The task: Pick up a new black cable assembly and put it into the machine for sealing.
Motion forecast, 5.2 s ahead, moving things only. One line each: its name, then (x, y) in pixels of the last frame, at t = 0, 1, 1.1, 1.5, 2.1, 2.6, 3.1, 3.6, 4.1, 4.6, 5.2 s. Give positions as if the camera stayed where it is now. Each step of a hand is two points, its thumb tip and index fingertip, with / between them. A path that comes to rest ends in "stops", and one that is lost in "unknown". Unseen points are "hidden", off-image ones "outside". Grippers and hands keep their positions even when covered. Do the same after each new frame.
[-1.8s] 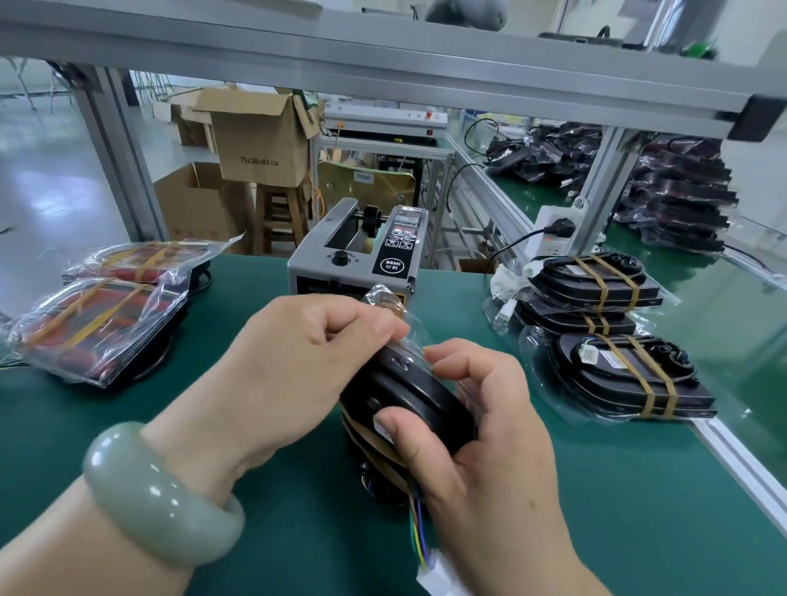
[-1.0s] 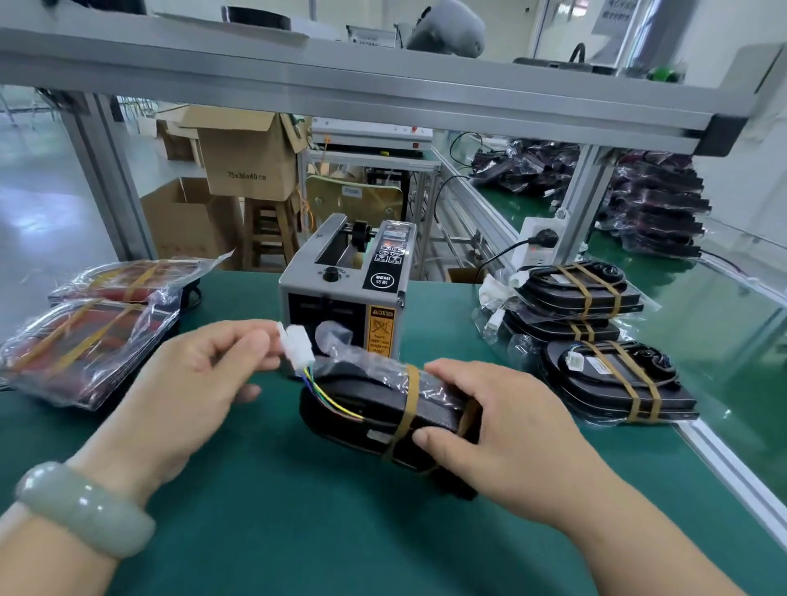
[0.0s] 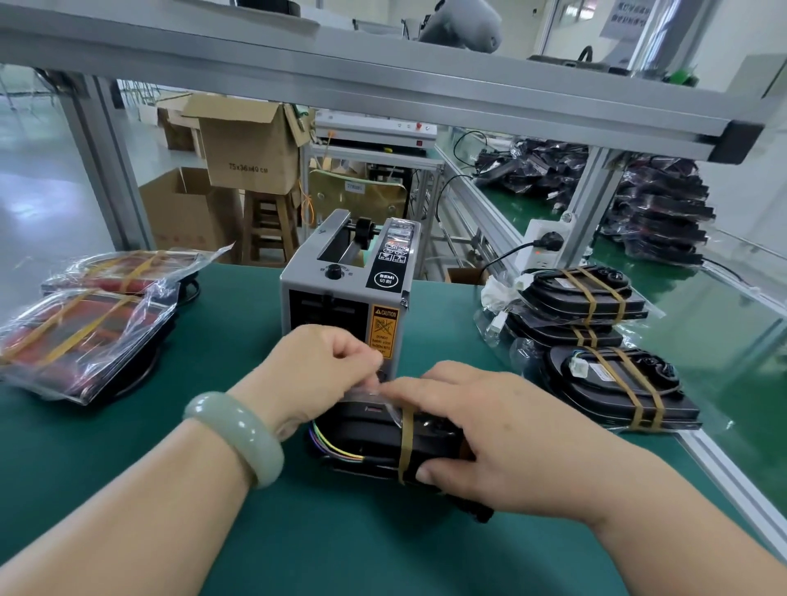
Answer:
black and red lamp assembly with cable, plastic wrap and rubber bands: (400, 442) (394, 442) (394, 442) (394, 439) (393, 441) (391, 439) (386, 440) (388, 433) (400, 434) (420, 441) (414, 446)
left hand: (376, 360)/(376, 376) (319, 316)/(322, 326) (316, 316)/(320, 327) (326, 362)/(308, 391) (350, 402)/(344, 426) (353, 399)/(360, 419) (360, 399)/(364, 404) (343, 364)/(347, 375) (392, 375)/(397, 352) (374, 360)/(384, 361) (319, 309)/(319, 322)
right hand: (412, 470)/(364, 386) (404, 463)/(379, 390) (401, 464)/(379, 388) (399, 461)/(356, 375) (395, 469)/(368, 370) (399, 473)/(380, 394) (393, 466)/(367, 399) (395, 460)/(404, 383) (404, 442)/(413, 378) (452, 555)/(451, 411) (446, 531)/(452, 430)

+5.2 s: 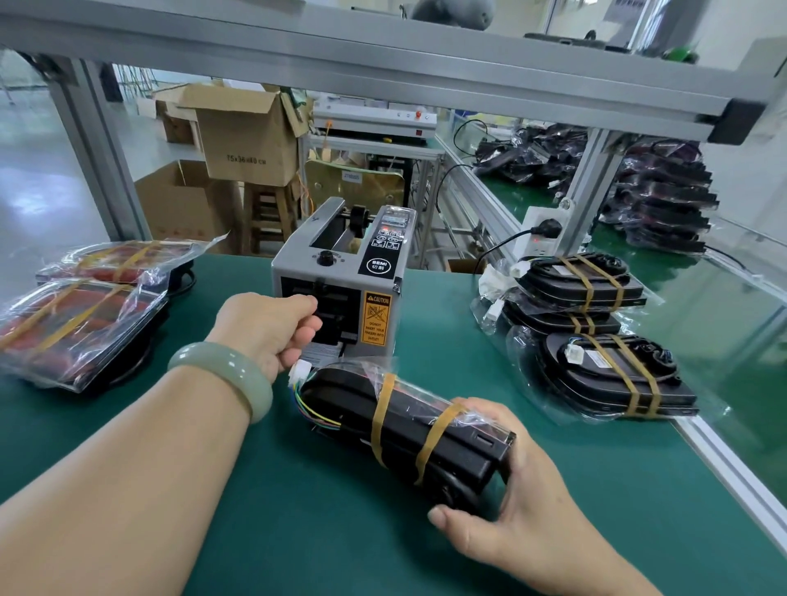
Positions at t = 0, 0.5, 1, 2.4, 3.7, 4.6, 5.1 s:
black and red lamp assembly with cable, plastic wrap and rubber bands: (403, 430) (399, 427) (401, 441) (397, 436) (417, 455) (393, 441) hidden
left hand: (311, 297)/(312, 310) (301, 301)/(301, 313) (407, 408)/(388, 433) (408, 442)/(425, 452) (447, 474)/(427, 417) (442, 566)/(435, 462) unknown
right hand: (435, 514)/(441, 414) (466, 451)/(445, 398) (403, 483)/(407, 402) (419, 469)/(398, 406) (377, 548)/(429, 402) (415, 502)/(415, 470) unknown

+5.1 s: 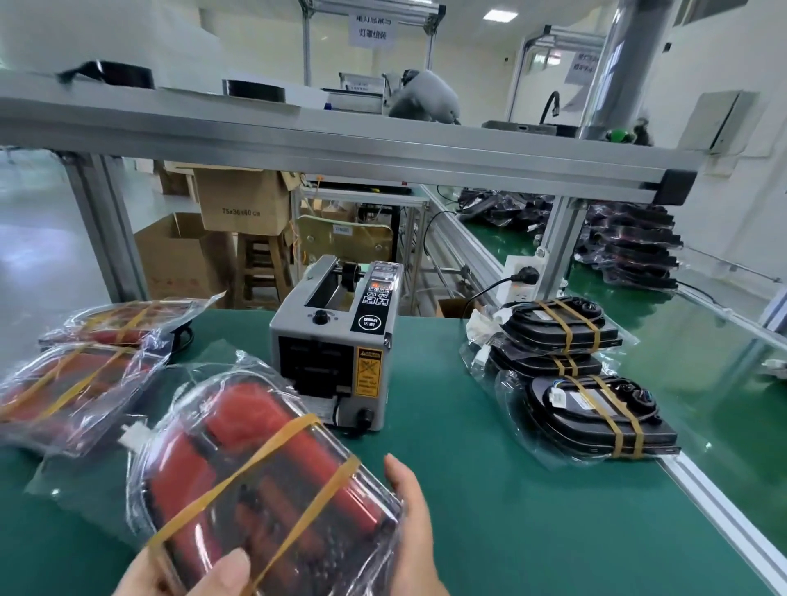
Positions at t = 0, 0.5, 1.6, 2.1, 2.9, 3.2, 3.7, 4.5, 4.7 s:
black lamp assembly with cable, plastic wrap and rubber bands: (598, 415) (598, 415) hidden (471, 504) (389, 444) (402, 464) (404, 488) (419, 454) (417, 456)

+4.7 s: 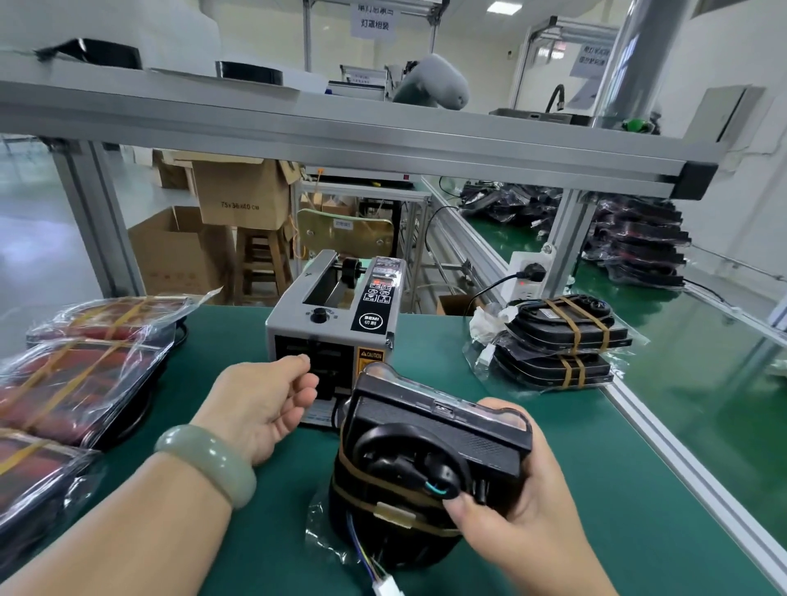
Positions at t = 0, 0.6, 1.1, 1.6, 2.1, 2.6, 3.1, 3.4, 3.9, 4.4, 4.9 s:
black lamp assembly with cable, plastic wrap and rubber bands: (424, 467) (420, 463) (432, 468) (430, 487) (429, 480) (427, 477) (424, 478) (425, 479) (424, 475) (404, 460) (425, 501)
left hand: (309, 355)/(310, 368) (303, 359)/(305, 370) (389, 382)/(392, 394) (422, 394)/(394, 429) (417, 418)/(399, 440) (414, 416)/(388, 437) (420, 419)/(396, 437) (419, 414)/(426, 409) (460, 403)/(417, 330) (426, 406)/(412, 343) (353, 452)/(359, 437)
right hand: (444, 498)/(459, 417) (439, 502)/(466, 385) (456, 473)/(486, 424) (426, 487)/(453, 415) (429, 477)/(448, 405) (432, 474)/(448, 407) (431, 468)/(433, 411) (432, 472)/(428, 417) (425, 483)/(453, 423) (373, 540)/(447, 391) (453, 515)/(435, 448)

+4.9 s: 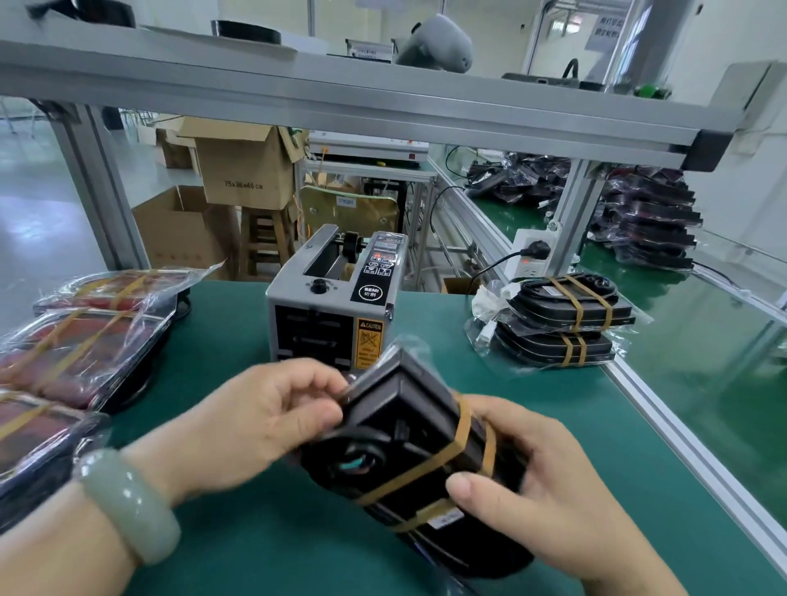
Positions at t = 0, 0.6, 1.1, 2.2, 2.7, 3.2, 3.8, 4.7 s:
black lamp assembly with cable, plastic wrap and rubber bands: (418, 461) (401, 466) (402, 464) (385, 467) (380, 468) (381, 465) (392, 468) (408, 460)
left hand: (349, 414)/(356, 402) (302, 329)/(304, 339) (301, 331)/(303, 342) (329, 396)/(305, 418) (331, 397)/(313, 419) (325, 382)/(307, 415) (349, 363)/(374, 368) (307, 330)/(309, 341)
right hand: (445, 473)/(430, 412) (386, 480)/(412, 413) (390, 481)/(415, 413) (379, 504)/(344, 373) (380, 503)/(328, 389) (372, 496)/(325, 389) (384, 481)/(381, 397) (443, 519)/(433, 430)

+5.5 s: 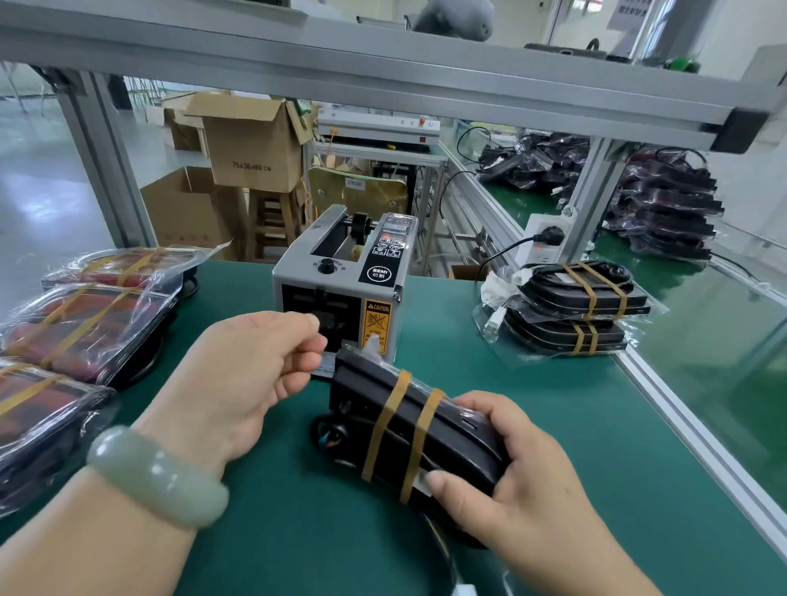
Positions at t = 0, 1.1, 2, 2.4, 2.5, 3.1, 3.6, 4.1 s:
black lamp assembly with cable, plastic wrap and rubber bands: (412, 436) (403, 437) (397, 448) (407, 458) (409, 460) (416, 467) (415, 462) (425, 431)
left hand: (320, 313)/(321, 332) (410, 438)/(426, 446) (415, 443)/(426, 431) (429, 410)/(404, 397) (410, 399)/(413, 389) (456, 452)/(460, 435) (420, 417)/(445, 416) (431, 462)/(447, 352)
right hand: (431, 490)/(439, 412) (386, 502)/(422, 416) (422, 453)/(420, 429) (443, 449)/(425, 431) (444, 450)/(424, 430) (449, 451)/(423, 430) (443, 577)/(440, 450) (441, 435)/(435, 360)

